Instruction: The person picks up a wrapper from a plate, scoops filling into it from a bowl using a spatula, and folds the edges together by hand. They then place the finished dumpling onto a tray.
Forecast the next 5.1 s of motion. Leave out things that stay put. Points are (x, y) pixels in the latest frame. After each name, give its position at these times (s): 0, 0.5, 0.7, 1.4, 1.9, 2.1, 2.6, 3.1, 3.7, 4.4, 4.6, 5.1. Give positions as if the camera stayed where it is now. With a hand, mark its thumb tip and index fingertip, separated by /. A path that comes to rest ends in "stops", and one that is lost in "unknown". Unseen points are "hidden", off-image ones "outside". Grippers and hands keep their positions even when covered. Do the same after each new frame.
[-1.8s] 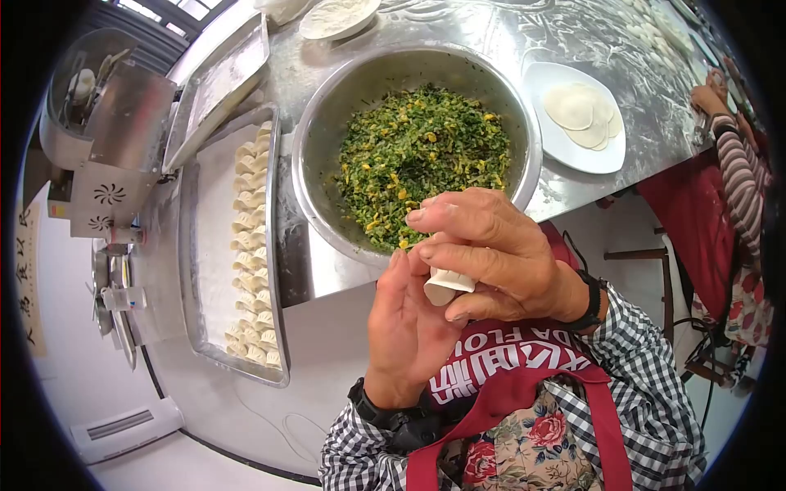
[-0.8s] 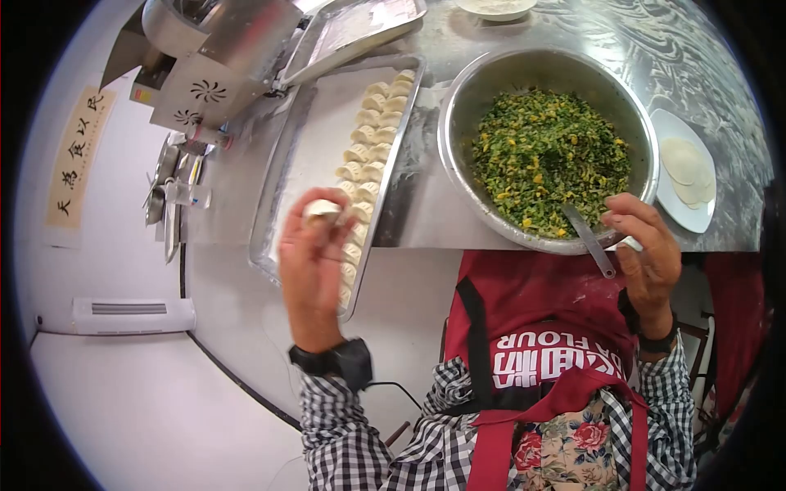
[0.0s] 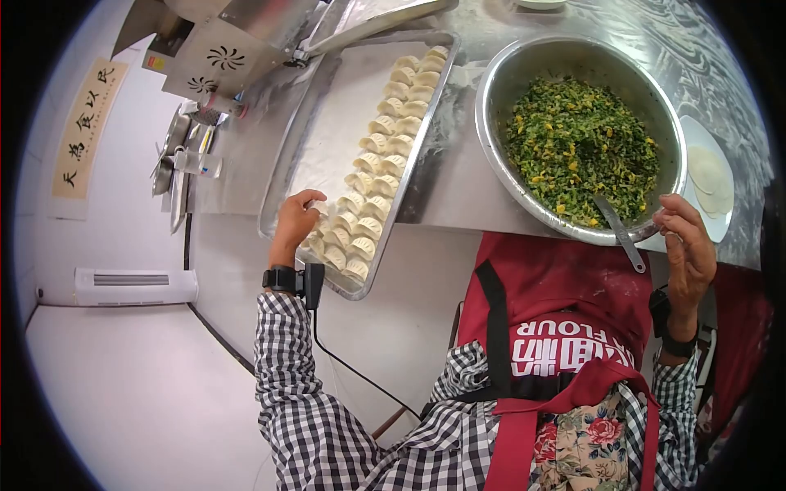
round dumpling wrapper: (705, 171) (705, 171) (705, 171) (705, 171) (700, 171) (709, 172) (718, 205) (605, 244) (610, 238) (594, 232) (592, 234) (585, 242)
flat metal spatula: (619, 232) (619, 232) (619, 232) (619, 232) (619, 232) (619, 232) (619, 232) (619, 232) (619, 232) (619, 232) (619, 232) (611, 217)
left hand: (312, 212)/(320, 201) (320, 210)/(328, 201) (317, 213)/(328, 201) (493, 255)/(515, 241) (587, 288)/(603, 275) (591, 292)/(607, 279) (619, 253)/(607, 204) (610, 239)/(606, 216) (604, 251)/(599, 205) (547, 209)/(588, 202) (543, 208)/(584, 201) (577, 235)/(578, 206)
right hand: (669, 233)/(664, 219) (670, 233)/(668, 218) (679, 229)/(677, 216) (720, 177)/(720, 175) (708, 169)/(708, 170) (718, 168)/(719, 166) (716, 192)/(718, 169) (660, 232)/(664, 217) (631, 272)/(642, 228) (653, 239)/(659, 225) (645, 240)/(648, 231) (619, 259)/(617, 248)

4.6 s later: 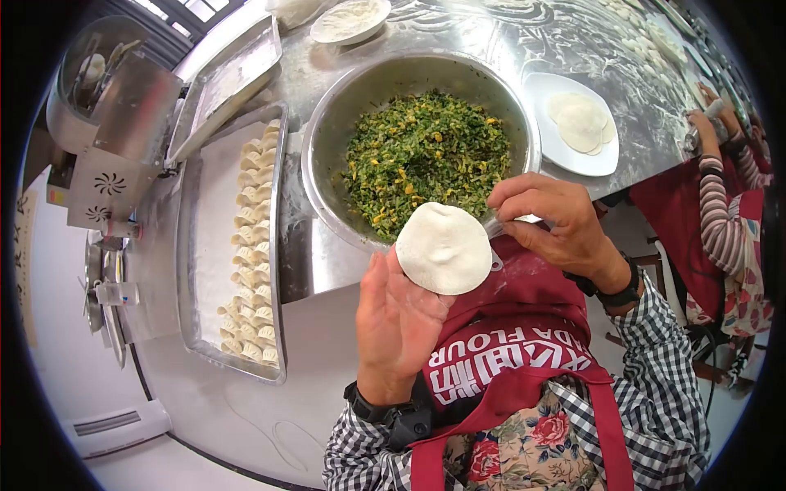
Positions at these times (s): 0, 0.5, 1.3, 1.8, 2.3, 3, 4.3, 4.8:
round dumpling wrapper: (443, 248) (438, 260) (385, 286) (377, 281) (370, 272) (380, 236) hidden hidden
flat metal spatula: (494, 258) (463, 220) (454, 167) (434, 189) (436, 171) (397, 234) (427, 190) (426, 188)
left hand: (371, 251)/(425, 219) (418, 261)/(422, 226) (374, 284)/(372, 260) (357, 277)/(360, 253) (345, 271)/(353, 245) (344, 237)/(372, 210) unknown
right hand: (510, 223)/(507, 214) (492, 255)/(479, 247) (467, 171)/(463, 163) (449, 178)/(442, 180) (445, 149)/(439, 151) (450, 279)/(435, 257) (437, 169)/(432, 171) (441, 161)/(436, 163)

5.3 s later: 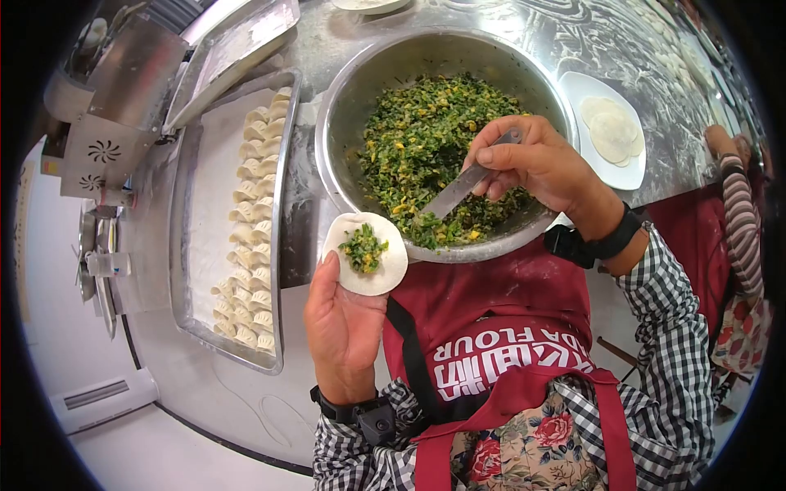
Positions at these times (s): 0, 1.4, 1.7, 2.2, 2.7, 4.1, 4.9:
round dumpling wrapper: hidden (403, 248) (408, 292) (434, 285) hidden (441, 285) hidden
flat metal spatula: (465, 183) (482, 243) (504, 206) (495, 226) (493, 227) (506, 249) (483, 262)
right hand: (483, 153)/(475, 156) (547, 250)/(544, 246) (543, 205)/(537, 199) (533, 225)/(527, 216) (530, 231)/(528, 222) (543, 263)/(543, 256) (529, 267)/(528, 260)

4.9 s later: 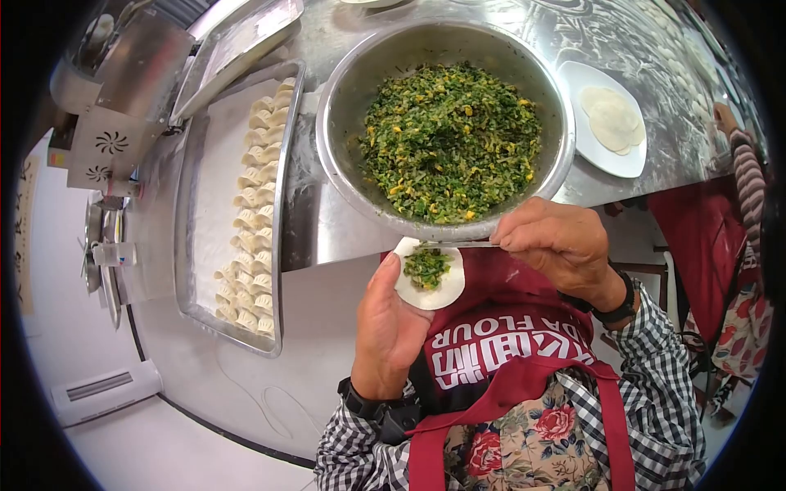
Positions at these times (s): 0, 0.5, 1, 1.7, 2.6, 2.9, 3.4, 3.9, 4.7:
round dumpling wrapper: hidden hidden (430, 272) (429, 271) (425, 277) (424, 279) (422, 253) (438, 241) (447, 239)
flat metal spatula: (467, 244) (482, 217) (467, 261) (487, 245) (468, 249) (461, 260) (520, 160) (513, 174) (512, 168)
right hand: (514, 251)/(513, 244) (523, 220)/(520, 211) (520, 269)/(519, 262) (530, 266)/(532, 257) (514, 257)/(513, 250) (514, 265)/(512, 258) (558, 187)/(558, 179) (535, 220)/(536, 197) (541, 226)/(540, 204)

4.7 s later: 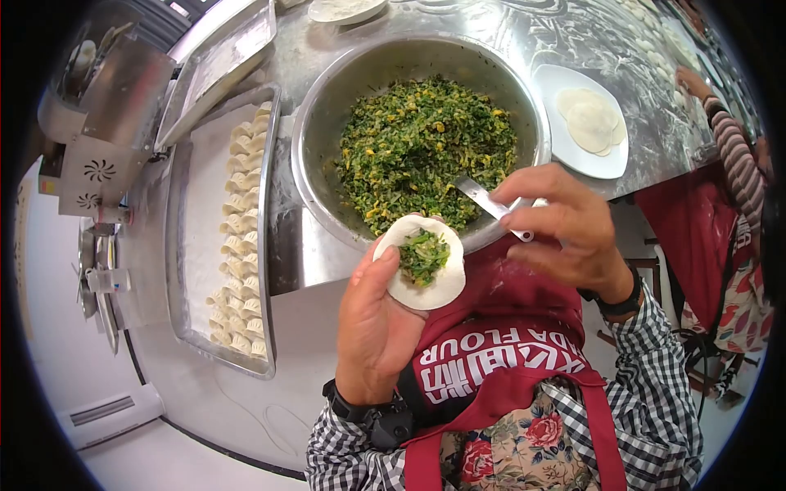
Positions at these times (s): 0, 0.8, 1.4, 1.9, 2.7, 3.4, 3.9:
round dumpling wrapper: (421, 261) (451, 288) (436, 279) (428, 288) (428, 284) (427, 289) (430, 294)
left hand: (388, 250)/(408, 216) (484, 304)/(467, 239) (455, 293)/(439, 248) (455, 290)/(438, 252) (457, 289)/(433, 238) (451, 297)/(435, 244) (452, 299)/(433, 240)
right hand: (515, 242)/(510, 222) (473, 274)/(476, 262) (471, 279)/(477, 251) (460, 279)/(470, 265) (451, 271)/(459, 262) (451, 281)/(460, 265) (449, 289)/(455, 275)

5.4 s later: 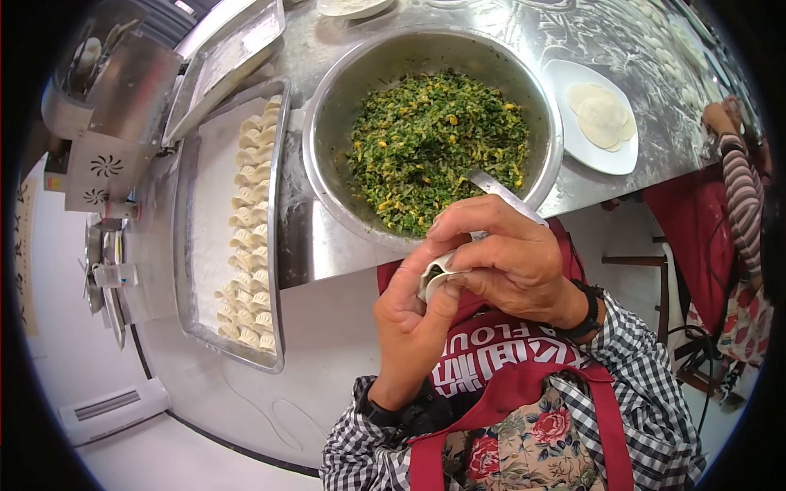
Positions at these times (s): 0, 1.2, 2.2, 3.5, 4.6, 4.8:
round dumpling wrapper: (438, 277) (445, 279) (442, 277) (440, 270) (447, 276) (456, 262)
left hand: (454, 283)/(440, 239) (458, 286)/(445, 236) (458, 285)/(444, 239) (458, 274)/(439, 229) (457, 282)/(437, 225) (460, 278)/(456, 231)

